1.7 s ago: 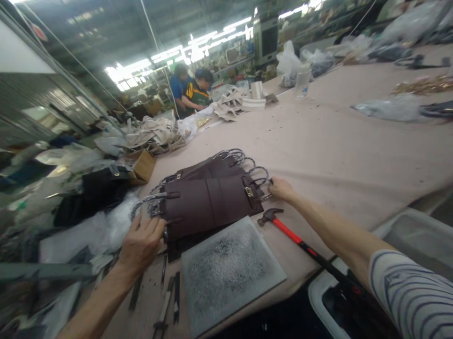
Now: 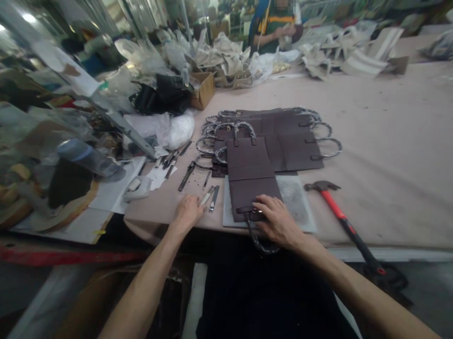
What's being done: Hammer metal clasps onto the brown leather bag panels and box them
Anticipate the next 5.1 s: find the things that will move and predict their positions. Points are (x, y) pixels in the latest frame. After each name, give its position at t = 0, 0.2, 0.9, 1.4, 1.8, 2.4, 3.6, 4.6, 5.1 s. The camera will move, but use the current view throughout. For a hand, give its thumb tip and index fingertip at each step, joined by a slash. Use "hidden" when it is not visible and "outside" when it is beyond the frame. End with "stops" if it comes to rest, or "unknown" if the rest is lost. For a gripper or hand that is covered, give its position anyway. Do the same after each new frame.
two-pronged metal punch: (205, 198) (206, 197) (214, 196) (225, 204) (227, 209) (229, 214) (233, 205) (231, 202) (236, 206)
left hand: (204, 203)/(199, 200) (207, 205)/(202, 205) (222, 200)/(217, 199) (233, 209)/(232, 206) (235, 212)/(235, 209) (236, 213)/(238, 214) (239, 208)/(241, 208) stops
right hand: (261, 220)/(252, 205) (258, 218)/(248, 205) (256, 219)/(247, 205) (255, 219)/(247, 204) (256, 220)/(248, 205) (256, 220)/(248, 205) (257, 220)/(249, 205) (339, 220)/(345, 219) (341, 219)/(344, 225)

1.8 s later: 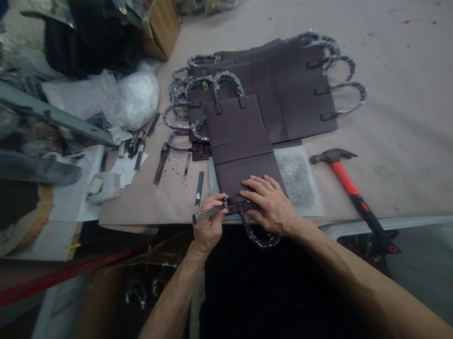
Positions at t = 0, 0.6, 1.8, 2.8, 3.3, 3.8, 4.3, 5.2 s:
two-pronged metal punch: (210, 212) (214, 217) (216, 205) (214, 196) (222, 199) (227, 193) (228, 193) (225, 198)
red and black claw hammer: (355, 196) (355, 196) (355, 196) (356, 193) (356, 194) (375, 198) (436, 253) (351, 191)
left hand: (224, 208)/(223, 205) (225, 209)/(227, 211) (228, 203)/(230, 202) (226, 201)/(228, 198) (229, 204)/(231, 200) stops
right hand: (250, 211)/(240, 193) (250, 210)/(240, 194) (252, 211)/(241, 194) (351, 198)/(357, 194) (354, 197)/(356, 202) (369, 195)/(356, 212) (367, 267)/(351, 262) (335, 187)/(334, 183)

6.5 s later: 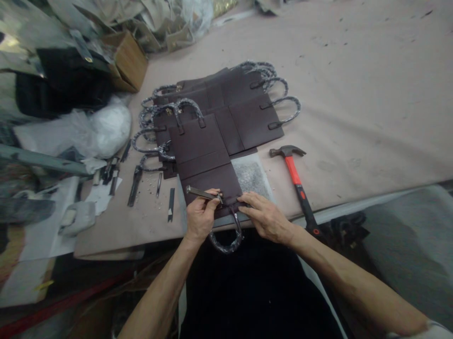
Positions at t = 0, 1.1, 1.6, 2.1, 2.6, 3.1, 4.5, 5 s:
two-pronged metal punch: (204, 194) (221, 203) (220, 207) (223, 209) (224, 209) (220, 205) (233, 194) (234, 198)
red and black claw hammer: (299, 188) (299, 188) (299, 188) (299, 188) (299, 188) (299, 188) (322, 213) (311, 220)
left hand: (217, 197)/(218, 194) (230, 201)/(232, 199) (229, 202)/(232, 200) (231, 203)/(234, 202) (231, 203)/(234, 201) (230, 202)/(233, 200) (235, 200)/(239, 199) (235, 200)/(239, 200)
right hand: (251, 214)/(236, 211) (249, 213)/(235, 210) (252, 207)/(244, 201) (237, 189)/(238, 187) (232, 190)/(235, 187) (236, 189)/(236, 183) (302, 213)/(318, 226) (296, 222)/(316, 232)

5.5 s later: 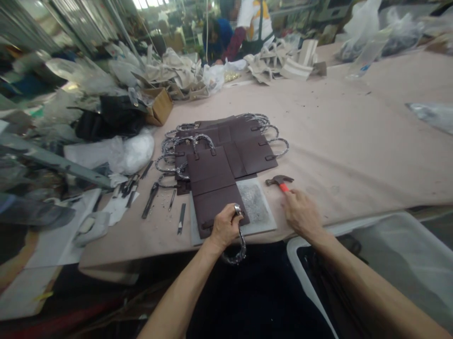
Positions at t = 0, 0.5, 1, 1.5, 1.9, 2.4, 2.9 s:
two-pronged metal punch: (237, 210) (190, 196) (165, 213) stops
left hand: (238, 215)/(241, 213) (197, 194)/(198, 199) (191, 220)/(191, 217) (202, 231)/(208, 232) (201, 235)/(212, 230) (178, 223)/(183, 217) (177, 226)/(177, 225)
right hand: (281, 203)/(281, 199) (242, 219)/(236, 209) (236, 217)/(234, 218) (238, 220)/(237, 221) (241, 223)/(235, 226) (233, 223)/(235, 224) (232, 225)/(230, 222)

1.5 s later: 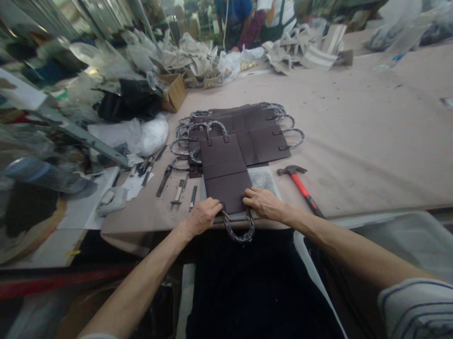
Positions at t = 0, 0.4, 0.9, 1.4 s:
left hand: (214, 210)/(219, 212) (213, 214)/(223, 210) (192, 200)/(197, 196) (190, 204)/(189, 204)

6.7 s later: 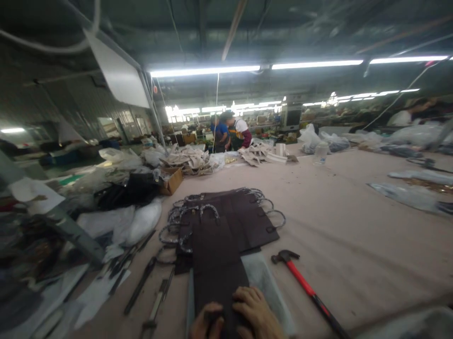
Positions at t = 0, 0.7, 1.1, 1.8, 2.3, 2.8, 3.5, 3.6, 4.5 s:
brown leather bag panel: (219, 268) (216, 261) stops
flat dark metal chisel punch: hidden (199, 314) (207, 315) (214, 308) (217, 304) (221, 301) (220, 301) (221, 302) (220, 305)
red and black claw hammer: (311, 293) (311, 293) (311, 293) (311, 293) (300, 282) (304, 292) (284, 280) (264, 298) (302, 296)
left hand: (219, 301)/(218, 297) (209, 311)/(210, 306) (215, 314)/(216, 308) (219, 308)/(221, 305) (221, 309)/(224, 308) (222, 309)/(224, 308) (223, 309)/(225, 310) (222, 310)/(225, 311) (223, 310)/(225, 305)
right hand: (238, 322)/(232, 303) (239, 321)/(231, 320) (239, 321)/(231, 320) (239, 322)/(231, 316) (294, 292)/(294, 285) (296, 292)/(296, 287) (262, 287)/(268, 297) (258, 301)/(269, 311) (248, 303)/(242, 293)

